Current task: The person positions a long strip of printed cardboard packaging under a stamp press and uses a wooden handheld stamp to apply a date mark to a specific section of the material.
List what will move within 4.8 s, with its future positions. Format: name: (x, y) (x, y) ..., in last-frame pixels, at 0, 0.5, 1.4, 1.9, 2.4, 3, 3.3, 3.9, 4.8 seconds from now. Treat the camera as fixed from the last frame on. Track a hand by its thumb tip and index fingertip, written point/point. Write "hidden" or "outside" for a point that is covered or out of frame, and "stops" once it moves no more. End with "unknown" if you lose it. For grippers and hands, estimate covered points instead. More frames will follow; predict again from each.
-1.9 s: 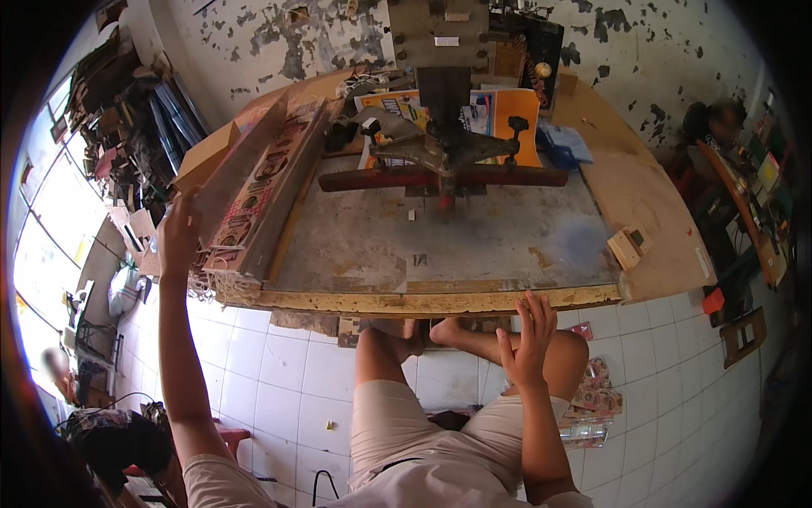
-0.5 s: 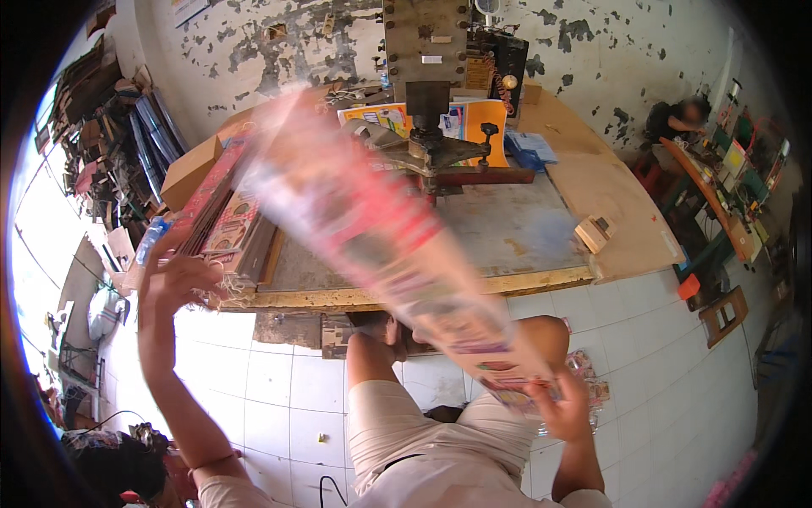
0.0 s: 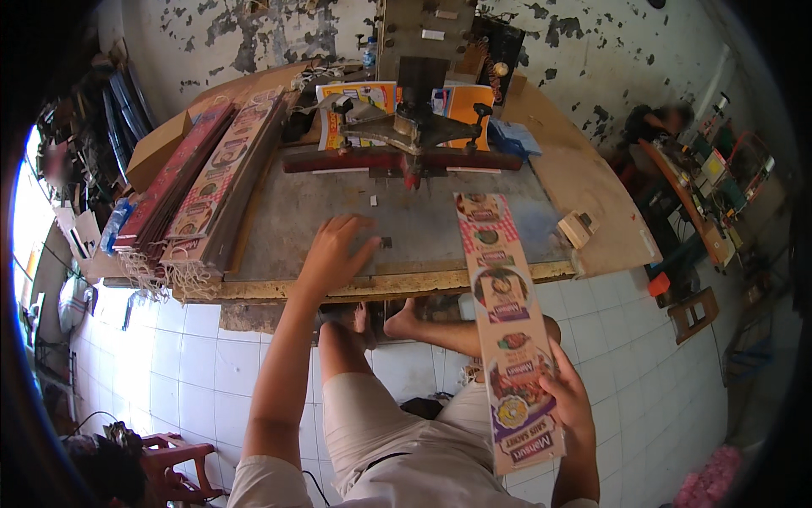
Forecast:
long printed cardboard strip: (505, 309) (430, 301) (425, 311) stops
left hand: (374, 242)/(370, 222) (390, 258)/(383, 223) (386, 269)/(386, 230) stops
right hand: (540, 377)/(546, 337) (468, 372)/(481, 330) (439, 251)/(445, 225) (439, 254)/(445, 229) (439, 254)/(445, 229) (440, 252)/(447, 228) (438, 251)/(446, 227) (438, 252)/(446, 227) (569, 233)/(579, 219)

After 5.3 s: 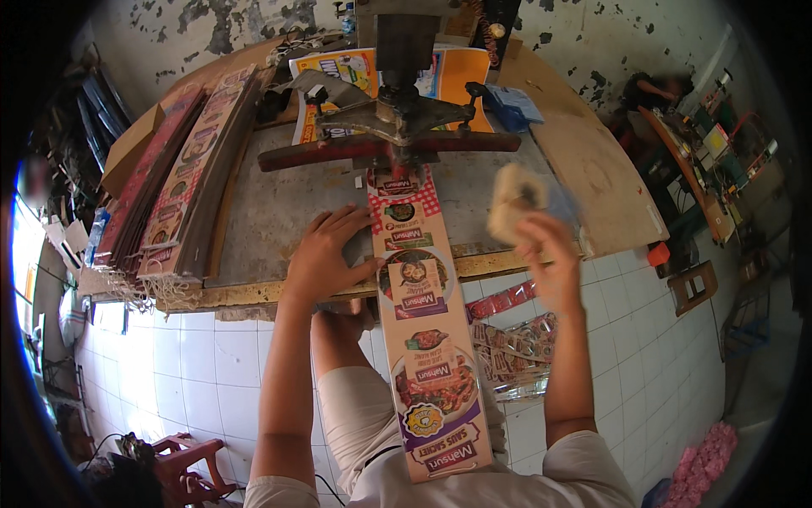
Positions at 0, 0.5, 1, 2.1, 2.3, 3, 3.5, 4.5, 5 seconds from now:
wooden stamp block: (518, 204) (425, 261) stops
right hand: (518, 249)/(519, 226) (482, 254)/(487, 231) (526, 211)/(535, 201) (427, 247)/(425, 225) (434, 245)/(428, 223) (431, 260)/(421, 232) (429, 260)/(419, 225) (428, 261)/(424, 229) (428, 260)/(425, 231)

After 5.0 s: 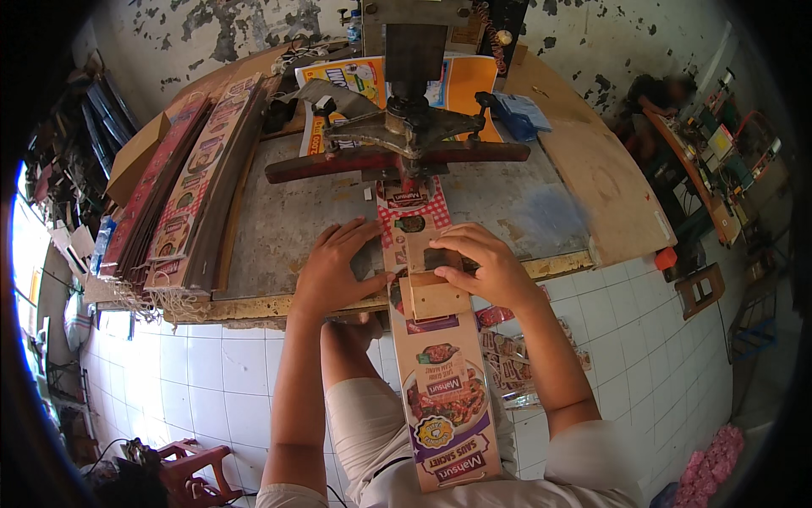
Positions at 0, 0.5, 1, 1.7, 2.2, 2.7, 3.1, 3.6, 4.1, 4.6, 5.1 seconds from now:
wooden stamp block: (436, 278) (438, 276) (435, 277) (450, 255) (438, 261) (427, 257) (416, 212) (410, 205) (411, 205) (411, 206) (405, 208)
right hand: (439, 273)/(435, 244) (447, 272)/(448, 243) (442, 327)/(437, 299) (461, 304)/(459, 278) (452, 310)/(446, 285) (444, 305)/(436, 280) (423, 247)/(419, 229) (414, 237)/(411, 215) (421, 232)/(416, 214) (420, 230)/(418, 211) (448, 216)/(444, 198)

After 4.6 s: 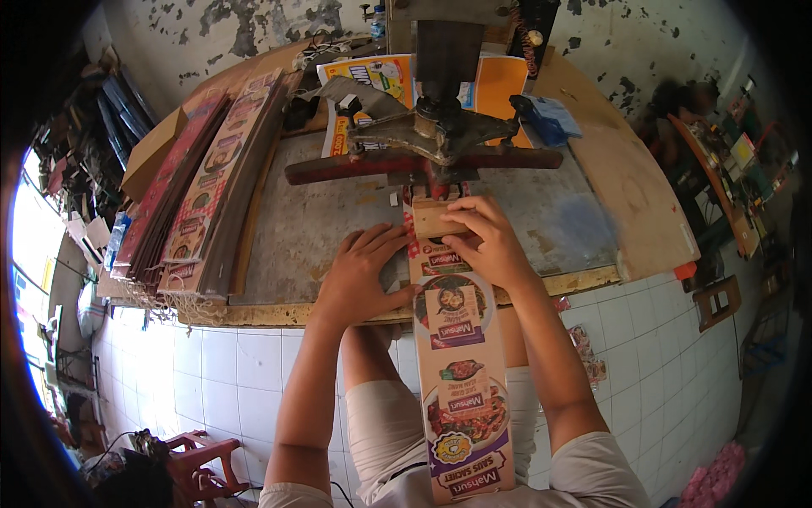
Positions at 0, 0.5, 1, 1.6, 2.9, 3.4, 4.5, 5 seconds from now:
wooden stamp block: (439, 212) (434, 212) (431, 213) (430, 214) (440, 211) (443, 212) (437, 213) (490, 281)
right hand: (448, 238)/(447, 219) (476, 223)/(473, 205) (469, 224)/(465, 208) (466, 223)/(463, 201) (474, 219)/(469, 200) (475, 219)/(470, 199) (459, 221)/(464, 209) (497, 322)/(514, 291)

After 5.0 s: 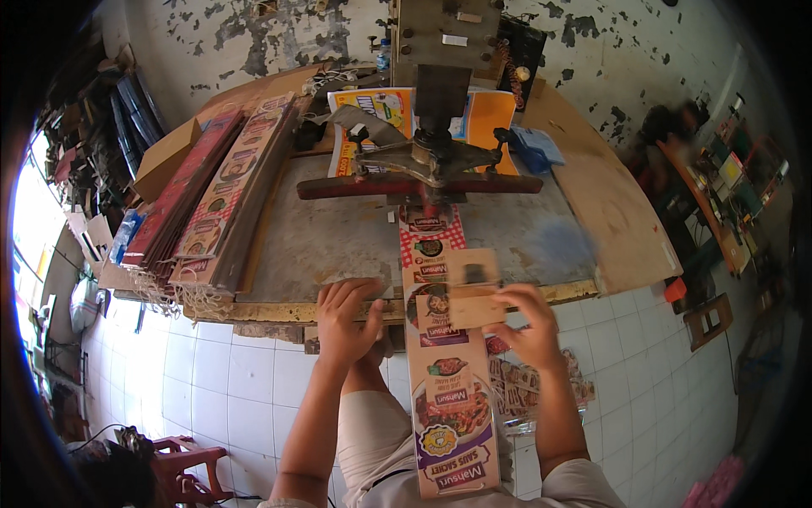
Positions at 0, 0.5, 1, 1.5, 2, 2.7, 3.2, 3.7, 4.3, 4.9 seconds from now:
wooden stamp block: (475, 288) (575, 241) stops
left hand: (377, 303)/(377, 283) (372, 321)/(363, 296) (370, 327)/(360, 303) (368, 331)/(357, 307) (369, 331)/(359, 308) (372, 332)/(361, 310) (373, 331)/(362, 309) (372, 332)/(361, 309) (373, 328)/(365, 301) (376, 327)/(367, 296)
right hand: (481, 327)/(496, 298) (572, 267)/(586, 257) (511, 321)/(532, 295) (503, 322)/(523, 303) (504, 322)/(524, 303) (505, 324)/(527, 304) (504, 322)/(527, 302) (504, 322)/(526, 303) (505, 348)/(526, 316) (478, 380)/(492, 335)

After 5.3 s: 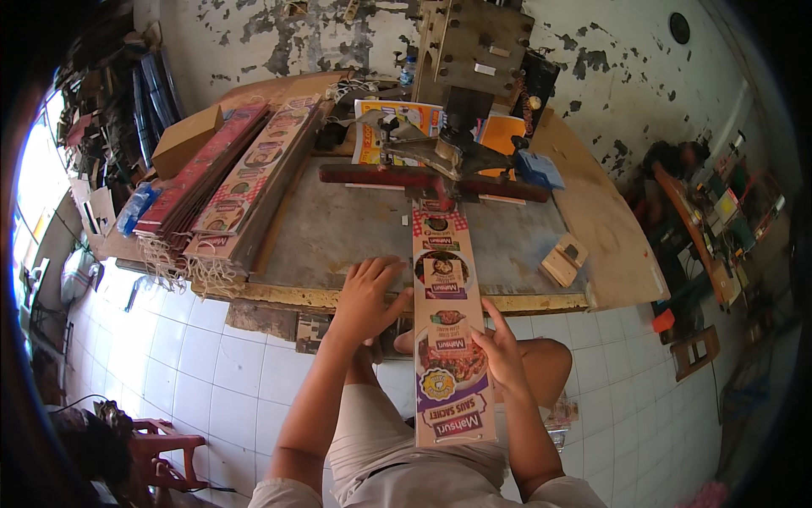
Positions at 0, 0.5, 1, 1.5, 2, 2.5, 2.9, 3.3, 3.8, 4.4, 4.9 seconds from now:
wooden stamp block: (565, 259) (565, 259) (565, 259) (565, 259) (565, 259) (565, 259) (565, 259) (565, 259) (565, 259) (566, 259) (499, 272)
left hand: (405, 292)/(403, 265) (415, 310)/(418, 279) (413, 312)/(416, 279) (416, 312)/(416, 280) (416, 313)/(417, 279) (417, 312)/(417, 279) (416, 313)/(417, 279) (416, 312)/(418, 279) (414, 313)/(417, 278) (399, 305)/(409, 285) (392, 324)/(400, 296)

